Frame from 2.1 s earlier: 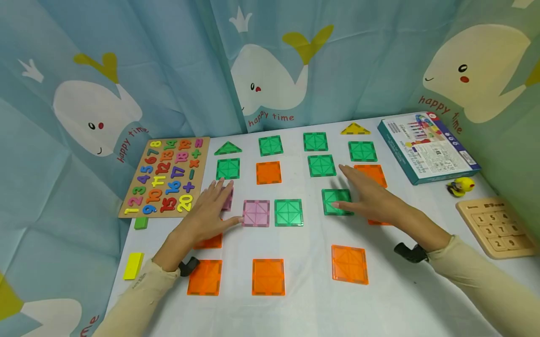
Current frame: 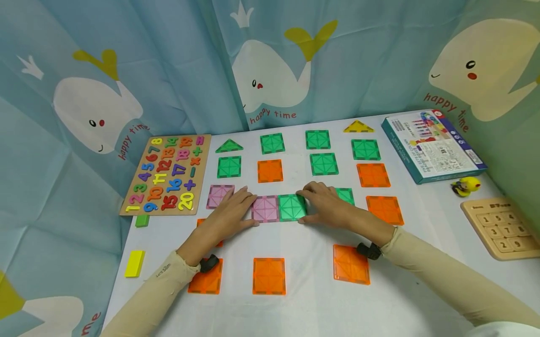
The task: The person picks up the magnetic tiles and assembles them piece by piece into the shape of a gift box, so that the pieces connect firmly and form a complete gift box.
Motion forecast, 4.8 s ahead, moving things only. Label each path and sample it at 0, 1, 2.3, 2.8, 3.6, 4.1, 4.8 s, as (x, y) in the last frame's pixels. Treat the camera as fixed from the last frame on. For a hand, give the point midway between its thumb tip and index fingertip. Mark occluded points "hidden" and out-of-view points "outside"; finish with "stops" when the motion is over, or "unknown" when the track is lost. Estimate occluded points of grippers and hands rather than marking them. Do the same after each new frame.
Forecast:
orange square magnetic tile: (270, 170) (270, 170) (263, 176) (263, 183) stops
green square magnetic tile: (324, 164) (324, 164) (316, 170) (300, 178) (290, 183) stops
left hand: (268, 210) (265, 171) (270, 175) (270, 182) (270, 183) (270, 183) (260, 200)
right hand: (308, 208) (336, 161) (329, 170) (315, 177) (304, 182) (306, 181) (341, 201)

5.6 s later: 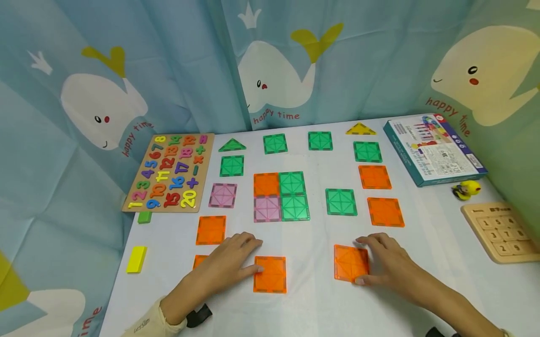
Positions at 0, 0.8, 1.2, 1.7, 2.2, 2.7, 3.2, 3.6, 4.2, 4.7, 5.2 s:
orange square magnetic tile: (270, 274) (269, 273) (267, 254) (270, 238) stops
orange square magnetic tile: (352, 264) (343, 260) (329, 249) (302, 237) stops
pink square magnetic tile: (223, 196) (223, 196) (223, 196) (223, 196) (223, 196) (223, 196) (225, 193) (225, 194) (236, 200) (241, 206) (241, 206)
green square magnetic tile: (341, 202) (341, 202) (341, 202) (341, 202) (341, 202) (341, 202) (340, 201) (340, 200) (329, 201) (322, 204) (322, 205)
left hand: (273, 257) (277, 272) (274, 255) (276, 241) (276, 238) (249, 208) (233, 197) (232, 194) (243, 201) (251, 206) (251, 206)
right hand: (364, 263) (356, 262) (343, 252) (316, 239) (312, 239) (341, 206) (353, 201) (353, 200) (343, 202) (334, 205) (334, 205)

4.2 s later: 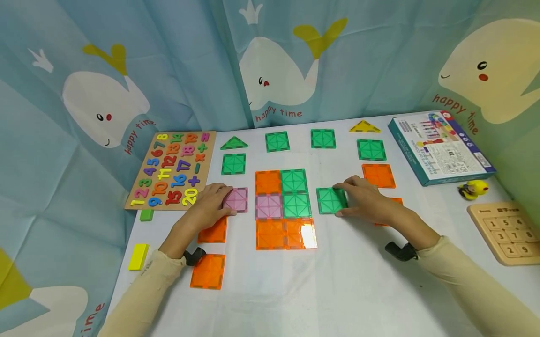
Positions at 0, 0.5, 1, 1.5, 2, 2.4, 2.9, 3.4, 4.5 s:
green square magnetic tile: (234, 164) (234, 164) (234, 164) (234, 164) (235, 164) (235, 164) (232, 166) (233, 166) (243, 177)
orange square magnetic tile: (379, 175) (379, 175) (379, 175) (379, 175) (378, 175) (377, 176) (374, 176) (363, 175) (326, 174)
left hand: (245, 200) (252, 205) (252, 205) (238, 180) (244, 163) (245, 162) (242, 164) (243, 164) (255, 175)
right hand: (345, 201) (337, 204) (337, 204) (361, 182) (391, 176) (391, 177) (386, 178) (374, 175) (337, 175)

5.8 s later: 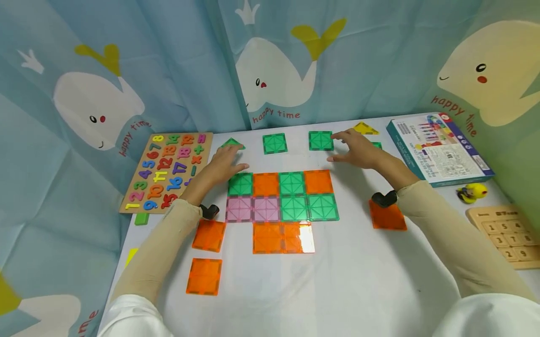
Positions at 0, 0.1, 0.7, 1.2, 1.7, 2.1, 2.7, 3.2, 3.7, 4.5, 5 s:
green square magnetic tile: (275, 143) (275, 143) (275, 143) (275, 143) (272, 145) (267, 155) (268, 163) stops
green square magnetic tile: (321, 140) (321, 140) (321, 140) (320, 141) (317, 142) (304, 151) (292, 162) stops
left hand: (256, 155) (259, 151) (278, 140) (281, 142) (279, 144) (274, 153) (275, 161) stops
right hand: (340, 149) (339, 145) (333, 138) (334, 139) (330, 141) (317, 149) (306, 160) (305, 161) (303, 160) (332, 164) (343, 195)

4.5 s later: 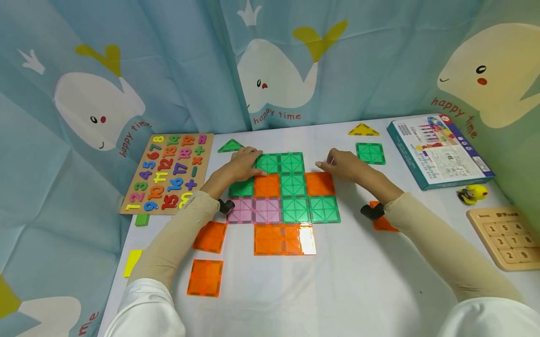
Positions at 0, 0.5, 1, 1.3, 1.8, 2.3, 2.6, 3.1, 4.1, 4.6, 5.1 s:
orange square magnetic tile: (300, 240) (300, 240) (300, 240) (300, 240) (300, 240) (300, 240) (300, 240) (300, 240) hidden hidden (303, 228)
green square magnetic tile: (324, 210) (324, 210) (324, 210) (325, 209) (324, 207) (315, 206) (313, 207) (312, 202) stops
orange square magnetic tile: (320, 184) (320, 184) (320, 184) (320, 183) (319, 179) (311, 175) stops
left hand: (275, 162) (276, 163) (276, 163) (276, 163) (276, 161) (273, 157) (275, 163) (257, 164) (241, 193) stops
right hand: (333, 165) (344, 196) (340, 200) (343, 197) (343, 192) (327, 187) (322, 186) (324, 184) (286, 244) stops

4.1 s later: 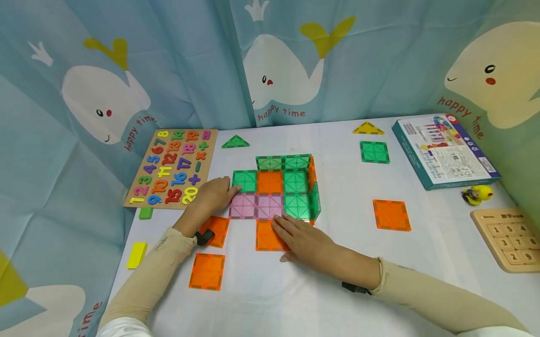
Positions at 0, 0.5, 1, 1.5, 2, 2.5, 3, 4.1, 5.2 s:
orange square magnetic tile: (269, 236) (269, 236) (270, 236) (268, 232) (268, 220) (269, 217) stops
pink square magnetic tile: (243, 206) (243, 206) (243, 206) (243, 206) (243, 206) (243, 205) (243, 205) (254, 203) (254, 201)
green square magnetic tile: (245, 182) (245, 182) (245, 182) (245, 182) (245, 182) (246, 180) (245, 178) (256, 173) (255, 175)
left hand: (245, 190) (246, 192) (247, 192) (247, 192) (247, 193) (251, 192) (249, 189) (265, 182) (231, 209)
right hand: (288, 241) (288, 241) (289, 241) (290, 236) (295, 226) (301, 219) (299, 219) (300, 219) (362, 195)

